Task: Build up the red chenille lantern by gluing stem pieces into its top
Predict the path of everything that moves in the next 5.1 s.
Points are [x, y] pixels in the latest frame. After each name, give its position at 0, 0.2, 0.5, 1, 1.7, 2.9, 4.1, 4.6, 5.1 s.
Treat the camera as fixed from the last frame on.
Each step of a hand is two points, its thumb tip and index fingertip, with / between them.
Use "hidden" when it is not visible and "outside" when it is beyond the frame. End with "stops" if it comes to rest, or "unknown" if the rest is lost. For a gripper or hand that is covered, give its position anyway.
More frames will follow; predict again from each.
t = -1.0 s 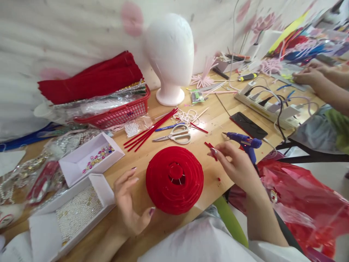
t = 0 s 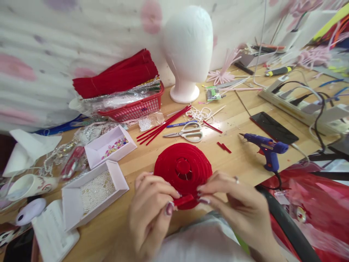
short red chenille stem piece: [185, 199] [163, 175] [174, 170] [178, 161] [184, 156] [186, 160] [190, 163] [189, 169] [184, 161]
left hand: [164, 199]/[174, 212] [147, 175]/[155, 195] [159, 164]/[159, 194] [165, 157]/[168, 186] [172, 155]/[178, 154] [170, 173]/[180, 158] [179, 171]/[186, 160] [179, 170]/[185, 159] [173, 170]/[177, 154]
right hand: [206, 193]/[202, 192] [222, 170]/[224, 154] [186, 170]/[178, 167] [191, 160]/[186, 161] [193, 157]/[192, 159] [193, 161]/[193, 165] [194, 164]/[193, 170] [197, 177]/[188, 170] [197, 183]/[189, 170]

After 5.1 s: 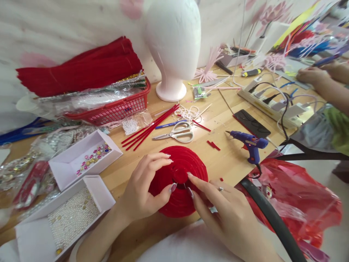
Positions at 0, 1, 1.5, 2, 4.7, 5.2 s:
blue hot glue gun: [250, 142] [250, 142] [250, 142] [250, 142] [232, 157] [225, 158]
short red chenille stem piece: [181, 168] [179, 165] [180, 163] [176, 155] [150, 148] [149, 147]
red chenille lantern: [179, 181] [177, 183] [177, 183] [175, 175] [173, 177] [173, 177]
left hand: [170, 180]/[174, 163] [161, 163]/[169, 160] [159, 161]/[167, 160] [162, 159]/[169, 158] [145, 148]/[149, 156] [145, 149]/[147, 155]
right hand: [198, 192]/[188, 178] [196, 172]/[192, 172] [200, 166]/[198, 167] [189, 154]/[187, 155] [218, 161]/[221, 162] [210, 166]/[213, 163]

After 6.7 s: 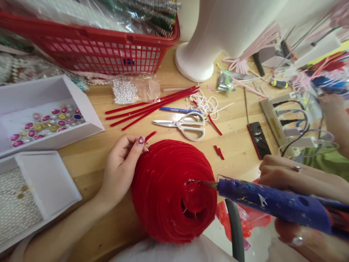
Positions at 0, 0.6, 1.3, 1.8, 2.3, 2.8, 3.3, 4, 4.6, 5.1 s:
blue hot glue gun: [286, 206] [283, 207] hidden hidden hidden [273, 150] [265, 152] stops
short red chenille stem piece: [150, 136] [150, 137] [150, 137] [150, 136] [150, 136] [147, 135] [210, 203] hidden outside [248, 231]
left hand: [143, 138]/[144, 146] [144, 139]/[144, 146] [145, 140]/[144, 146] [144, 140]/[144, 147] [148, 139]/[143, 146] [141, 138]/[139, 139] [186, 194]/[198, 182] unknown

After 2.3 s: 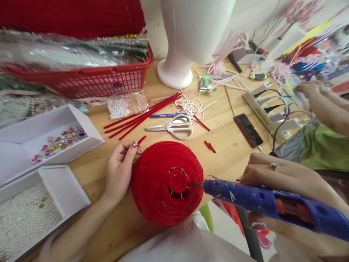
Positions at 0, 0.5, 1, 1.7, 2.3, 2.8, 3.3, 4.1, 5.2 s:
blue hot glue gun: hidden [257, 136] [251, 140] stops
short red chenille stem piece: [142, 140] [139, 139] [174, 172] [212, 222] [212, 210] [203, 187] [184, 171] [180, 169] [179, 173]
left hand: [139, 142]/[138, 150] [133, 142]/[133, 145] [158, 169]/[157, 155] [183, 226]/[210, 226] [193, 212]/[211, 218] [184, 188]/[184, 194] [154, 149]/[166, 147] [147, 170]/[170, 169] [152, 186]/[170, 175]

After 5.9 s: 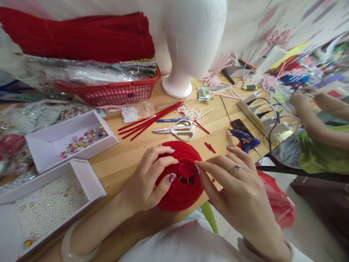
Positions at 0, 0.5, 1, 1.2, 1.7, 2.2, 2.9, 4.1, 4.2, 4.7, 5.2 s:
red chenille lantern: [179, 177] [179, 177] [179, 177] [179, 177] [180, 176] [181, 174] [185, 172] stops
left hand: [170, 174]/[179, 164] [170, 174]/[179, 164] [170, 175]/[179, 163] [170, 174]/[179, 163] [169, 174]/[178, 163] [170, 160]/[177, 158] [170, 167]/[179, 165] [176, 179]/[179, 163] stops
right hand: [202, 169]/[197, 170] [205, 184]/[195, 165] [204, 184]/[196, 167] [203, 185]/[194, 168] [198, 187]/[193, 169] [195, 188]/[194, 169] [196, 186]/[195, 171] [198, 186]/[195, 172] [198, 185]/[195, 171] [199, 183]/[196, 169] [202, 183]/[197, 170]

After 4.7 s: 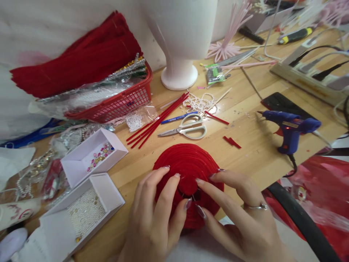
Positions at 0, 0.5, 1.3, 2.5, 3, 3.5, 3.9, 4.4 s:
short red chenille stem piece: [189, 175] [188, 174] [187, 177] [186, 182] [189, 179] [189, 175] stops
red chenille lantern: [188, 186] [187, 189] [184, 197] [187, 204] [192, 191] [191, 183] [191, 183] [189, 185]
left hand: [176, 195]/[178, 176] [176, 196]/[178, 176] [176, 199]/[178, 178] [162, 200]/[172, 200] [197, 214]/[193, 177] [200, 214]/[192, 176] [202, 213]/[193, 176] [183, 206]/[176, 172]

